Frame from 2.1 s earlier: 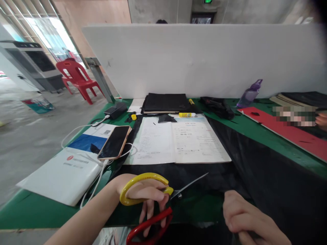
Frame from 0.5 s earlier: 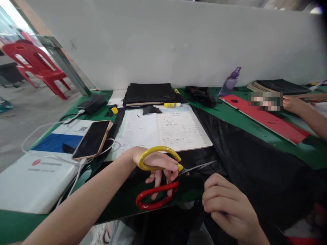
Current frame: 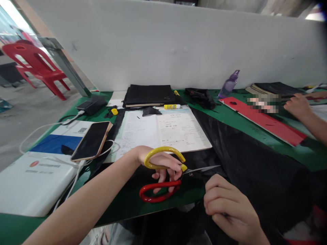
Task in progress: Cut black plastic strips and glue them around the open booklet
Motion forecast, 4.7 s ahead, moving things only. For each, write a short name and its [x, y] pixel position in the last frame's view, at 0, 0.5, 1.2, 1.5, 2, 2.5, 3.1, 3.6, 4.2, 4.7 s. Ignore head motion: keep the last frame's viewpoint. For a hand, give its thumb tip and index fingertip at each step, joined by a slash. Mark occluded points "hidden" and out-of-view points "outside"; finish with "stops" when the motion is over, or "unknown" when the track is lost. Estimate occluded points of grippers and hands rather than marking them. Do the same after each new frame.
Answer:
scissors with yellow and red handles: [177, 174] [177, 173] [176, 178] [175, 177] [174, 177] [166, 175] [167, 178] [167, 178] [168, 179] hidden
left hand: [184, 172]/[185, 183] [184, 176]/[177, 187] [181, 186]/[176, 181] [182, 184]/[175, 184] [180, 181]/[176, 191] [168, 177]/[165, 187] [168, 180]/[166, 195] stops
right hand: [211, 205]/[210, 218] [213, 210]/[213, 224] [219, 210]/[211, 209] [231, 173]/[225, 171] [209, 182]/[217, 189] [213, 187]/[224, 198] [220, 170]/[220, 159] [241, 161]/[228, 149] [214, 155]/[223, 144] [218, 157]/[224, 145]

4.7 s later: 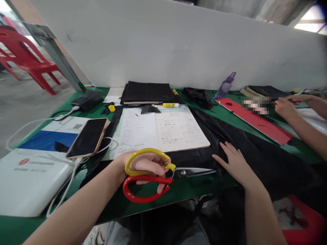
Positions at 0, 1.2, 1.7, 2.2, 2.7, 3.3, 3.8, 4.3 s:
scissors with yellow and red handles: hidden [163, 145] [159, 141] [163, 143] [164, 150] [163, 176] [163, 183] [179, 179]
right hand: [215, 155]/[220, 144] [195, 175]/[188, 165] [169, 157]/[165, 169] [182, 166]/[177, 172] [221, 180]/[217, 179] [211, 176]/[207, 171] [221, 177]/[218, 174] [227, 181]/[222, 176]

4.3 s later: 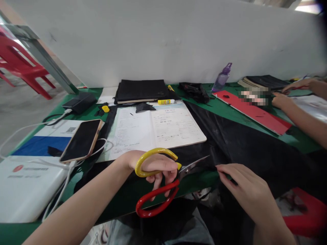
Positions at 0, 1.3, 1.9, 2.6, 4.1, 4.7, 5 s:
scissors with yellow and red handles: [171, 177] [182, 168] [179, 173] [180, 179] [172, 172] [181, 168] [181, 169]
left hand: [184, 169]/[167, 183] [192, 169]/[186, 179] [188, 175]/[184, 186] [186, 181]/[181, 197] [176, 175]/[171, 187] [188, 174]/[186, 184] [187, 175]/[188, 184]
right hand: [223, 175]/[218, 171] [225, 178]/[218, 175] [226, 177]/[219, 175] [216, 168]/[217, 153] [225, 177]/[220, 175] [223, 177]/[219, 178] [223, 177]/[220, 178]

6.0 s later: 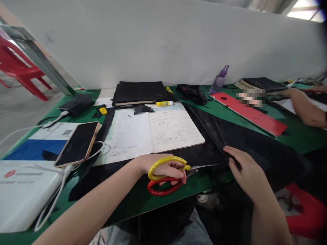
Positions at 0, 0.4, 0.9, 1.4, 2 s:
left hand: [183, 178]/[187, 187] [186, 175]/[187, 186] [187, 179]/[176, 190] [191, 175]/[181, 198] [185, 172]/[177, 196]
right hand: [231, 161]/[224, 153] [223, 172]/[218, 171] [215, 187]/[213, 183] [180, 201]/[177, 197] [219, 184]/[211, 179]

